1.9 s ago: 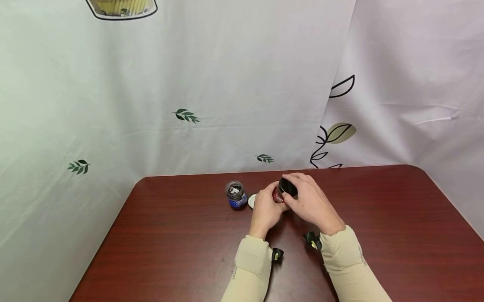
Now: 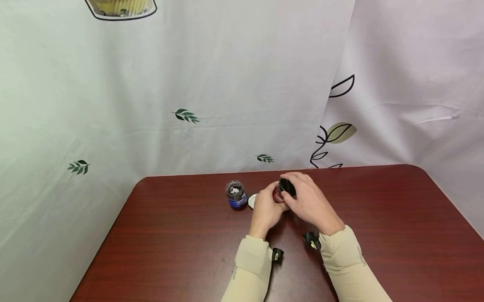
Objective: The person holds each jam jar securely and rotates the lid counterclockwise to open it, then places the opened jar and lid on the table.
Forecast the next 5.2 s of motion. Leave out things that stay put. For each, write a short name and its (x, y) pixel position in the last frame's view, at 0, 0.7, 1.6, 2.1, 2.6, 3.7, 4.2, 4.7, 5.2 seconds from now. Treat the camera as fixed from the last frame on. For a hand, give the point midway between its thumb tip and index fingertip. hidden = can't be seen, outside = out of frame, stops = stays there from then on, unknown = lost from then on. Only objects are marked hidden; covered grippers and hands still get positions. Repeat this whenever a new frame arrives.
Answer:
black jar lid: (288, 188) (288, 187) (289, 186) (292, 184) (294, 183) (303, 182) (306, 183) (307, 185) (306, 187)
right hand: (281, 185) (281, 184) (282, 183) (284, 181) (287, 179) (295, 179) (300, 180) (302, 183) (302, 186)

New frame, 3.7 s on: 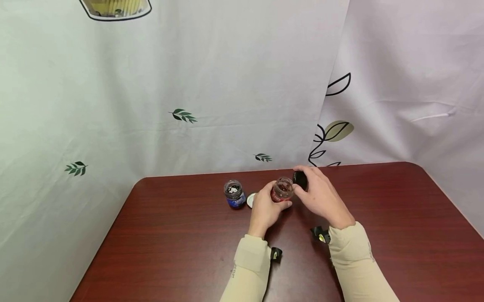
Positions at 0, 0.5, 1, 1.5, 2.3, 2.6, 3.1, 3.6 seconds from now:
black jar lid: (301, 180) (304, 181) (305, 184) (304, 186) (303, 191) (302, 192) stops
right hand: (293, 177) (298, 179) (300, 182) (300, 184) (299, 189) (299, 191) (298, 195) (299, 196)

